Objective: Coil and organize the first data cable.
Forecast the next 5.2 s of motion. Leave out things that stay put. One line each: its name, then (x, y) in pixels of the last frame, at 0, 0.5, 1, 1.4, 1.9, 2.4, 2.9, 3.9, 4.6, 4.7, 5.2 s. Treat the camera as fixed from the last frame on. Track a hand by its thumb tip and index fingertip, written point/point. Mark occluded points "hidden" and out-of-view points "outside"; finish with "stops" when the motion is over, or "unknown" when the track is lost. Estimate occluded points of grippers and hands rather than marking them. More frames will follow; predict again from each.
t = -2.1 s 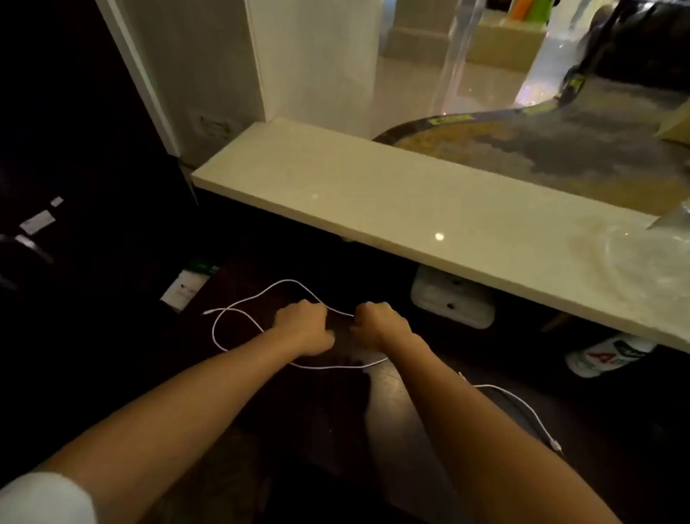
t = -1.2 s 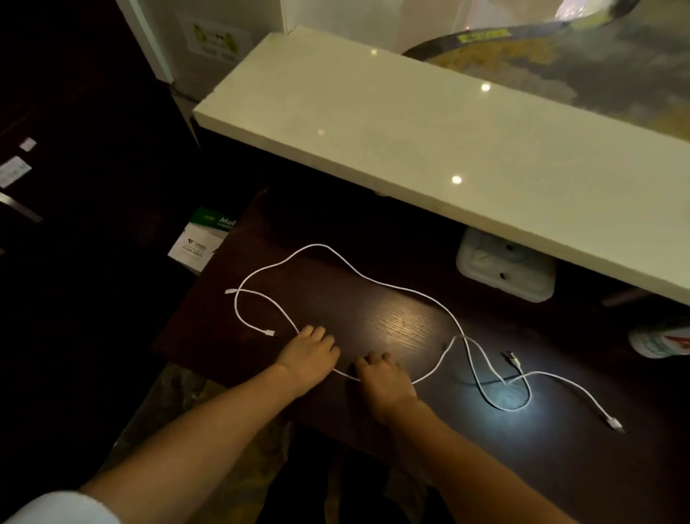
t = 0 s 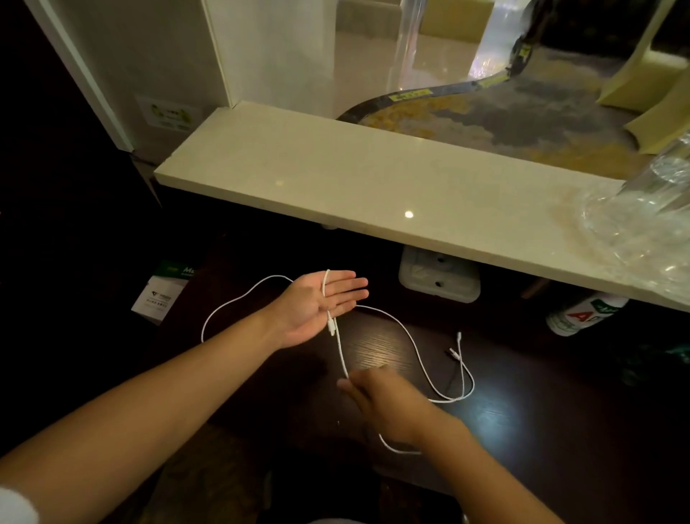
white USB data cable: (344, 365) (361, 326) (355, 322) (344, 311) (334, 320) (360, 347) (350, 332) (354, 355) (339, 322) (338, 321) (336, 336)
left hand: (335, 312)/(357, 280) (354, 361)/(402, 332) (363, 277)/(407, 309) (329, 242)/(375, 273) (340, 317)/(361, 299) (364, 295)/(406, 356) (334, 267)/(399, 324) (344, 296)/(396, 353) (312, 262)/(378, 302) (312, 261)/(376, 299) (328, 272)/(376, 324)
right hand: (338, 380)/(355, 403) (375, 293)/(379, 310) (371, 325)/(366, 339) (349, 349)/(353, 374) (354, 362)/(369, 386) (368, 292)/(374, 309) (363, 351)/(364, 369) (364, 286)/(369, 303) (343, 348)/(342, 381) (347, 348)/(344, 381) (360, 347)/(367, 364)

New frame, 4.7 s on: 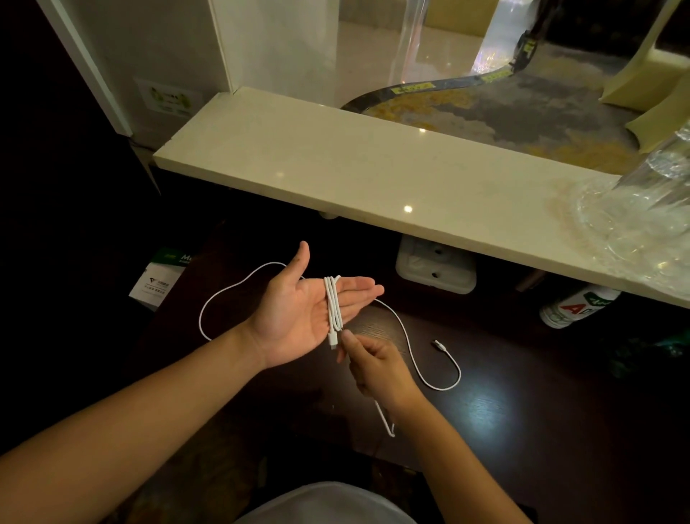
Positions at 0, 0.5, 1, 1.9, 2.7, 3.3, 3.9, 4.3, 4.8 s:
white USB data cable: (334, 305) (332, 319) (354, 331) (325, 293) (333, 328) (341, 318) (334, 307) (334, 330) (340, 330)
left hand: (309, 244)/(373, 284) (325, 255)/(372, 309) (347, 254)/(405, 332) (304, 230)/(360, 277) (343, 253)/(390, 313) (320, 228)/(388, 309) (345, 263)/(305, 301) (347, 281)/(304, 311) (353, 293)/(387, 316)
right hand: (343, 332)/(339, 363) (356, 328)/(361, 344) (362, 258)/(367, 278) (323, 363)/(330, 392) (333, 302)/(340, 320) (335, 309)/(320, 323) (340, 312)/(323, 323) (334, 326)/(326, 344) (358, 339)/(338, 330)

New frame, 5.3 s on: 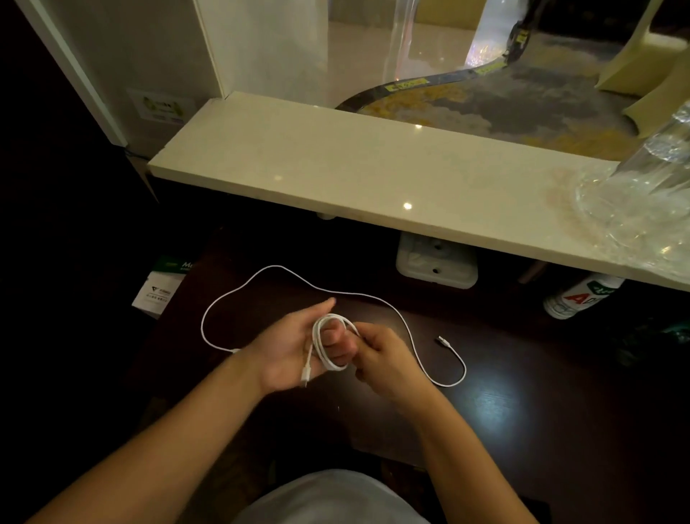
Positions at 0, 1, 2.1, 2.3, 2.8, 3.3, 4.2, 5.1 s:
white USB data cable: (330, 341) (296, 311) (408, 283) (417, 292) (429, 300) (426, 312) (413, 300) (420, 298)
left hand: (337, 303)/(350, 338) (309, 280)/(307, 289) (398, 254)/(404, 278) (407, 264)/(409, 289) (426, 272)/(423, 298) (428, 286)/(427, 309) (407, 281)/(411, 296) (420, 275)/(427, 297)
right hand: (340, 340)/(331, 352) (310, 296)/(299, 312) (421, 284)/(407, 279) (429, 305)/(418, 293) (430, 298)/(431, 290) (425, 318)/(418, 297) (416, 321)/(417, 299) (435, 316)/(419, 311)

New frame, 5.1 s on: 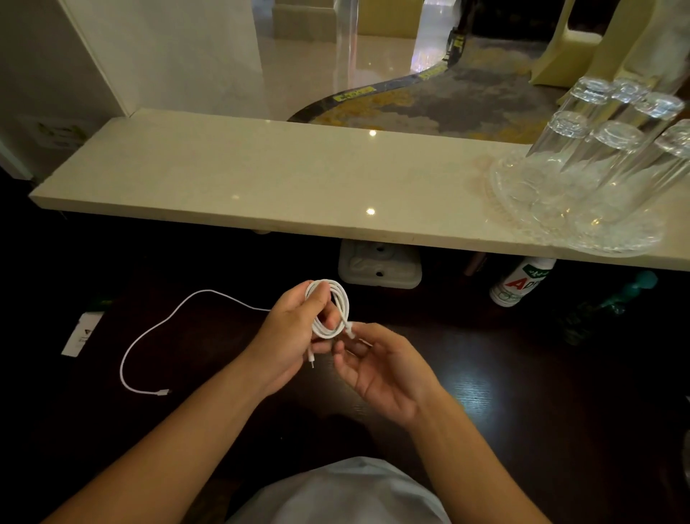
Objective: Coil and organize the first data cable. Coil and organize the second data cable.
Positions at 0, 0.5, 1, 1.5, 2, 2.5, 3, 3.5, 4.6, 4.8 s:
white USB data cable: (330, 309) (319, 319) (332, 338) (321, 326) (333, 331) (327, 342) (305, 356) (303, 359) stops
white USB data cable: (262, 309) (262, 309) (262, 309) (262, 309) (262, 309) (262, 309) (262, 309) (262, 309) (235, 247) (203, 264)
left hand: (328, 283)/(335, 307) (313, 291)/(318, 316) (338, 307)/(318, 333) (309, 296)/(308, 320) (336, 298)/(341, 318) (309, 315)/(334, 332) (294, 363)/(304, 361) (289, 363)/(288, 360) (282, 313)/(283, 307) (270, 308)/(256, 319)
right hand: (348, 327)/(332, 323) (343, 347)/(333, 345) (338, 328)/(311, 333) (341, 286)/(312, 319) (355, 293)/(342, 332) (343, 309)/(320, 337) (321, 367)/(305, 367) (318, 368)/(305, 371) (346, 321)/(346, 307) (376, 314)/(379, 300)

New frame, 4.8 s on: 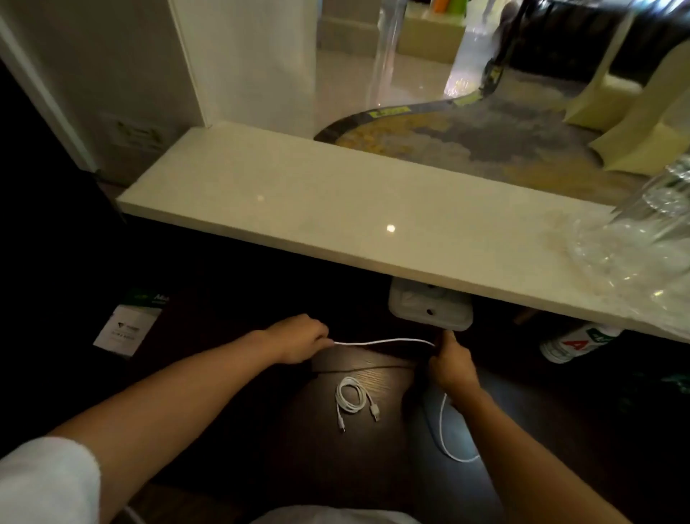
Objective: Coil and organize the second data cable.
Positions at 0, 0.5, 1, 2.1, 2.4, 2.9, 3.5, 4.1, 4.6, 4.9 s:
white USB data cable: (377, 342) (274, 361) (310, 397) outside hidden outside hidden hidden hidden hidden
left hand: (333, 340)/(316, 348) (348, 312)/(344, 334) (297, 326)/(274, 348) (309, 324)/(327, 269) (315, 406)/(358, 368) (264, 418)/(326, 379) (270, 343)/(344, 375) (257, 336)/(344, 422) (236, 310)/(326, 357) (260, 346)/(328, 395)
right hand: (436, 359)/(438, 344) (356, 312)/(345, 304) (495, 345)/(488, 379) (292, 504)/outside (344, 373)/(348, 391) (336, 360)/(326, 390) (265, 451)/(278, 485) (318, 376)/(312, 396) (266, 455)/(250, 476) (253, 468)/(249, 513)

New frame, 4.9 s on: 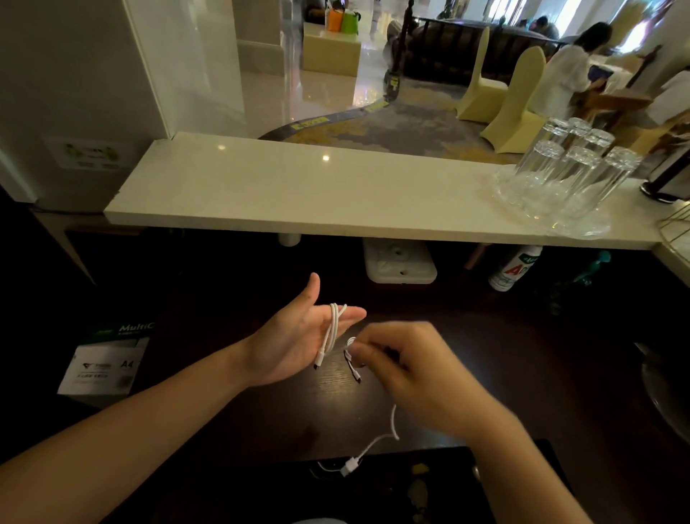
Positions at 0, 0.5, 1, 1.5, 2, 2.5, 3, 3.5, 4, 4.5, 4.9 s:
white USB data cable: (332, 330) (344, 340) (327, 314) (332, 342) (332, 327) (305, 297) (338, 335) (320, 322) (323, 325) (318, 335) (322, 345)
left hand: (319, 274)/(367, 315) (324, 277)/(390, 333) (297, 257)/(360, 290) (324, 278)/(371, 339) (302, 253)/(377, 315) (274, 236)/(335, 276) (320, 257)/(379, 326) (299, 266)/(316, 312) (320, 285)/(307, 321) (321, 299)/(303, 352) (328, 296)/(321, 334)
right hand: (348, 346)/(358, 370) (353, 297)/(362, 316) (329, 363)/(319, 392) (368, 312)/(372, 328) (338, 323)/(336, 339) (323, 368)/(318, 391) (351, 272)/(355, 294) (329, 321)/(318, 341) (336, 318)/(315, 336) (333, 332)/(315, 353) (328, 327)/(311, 338)

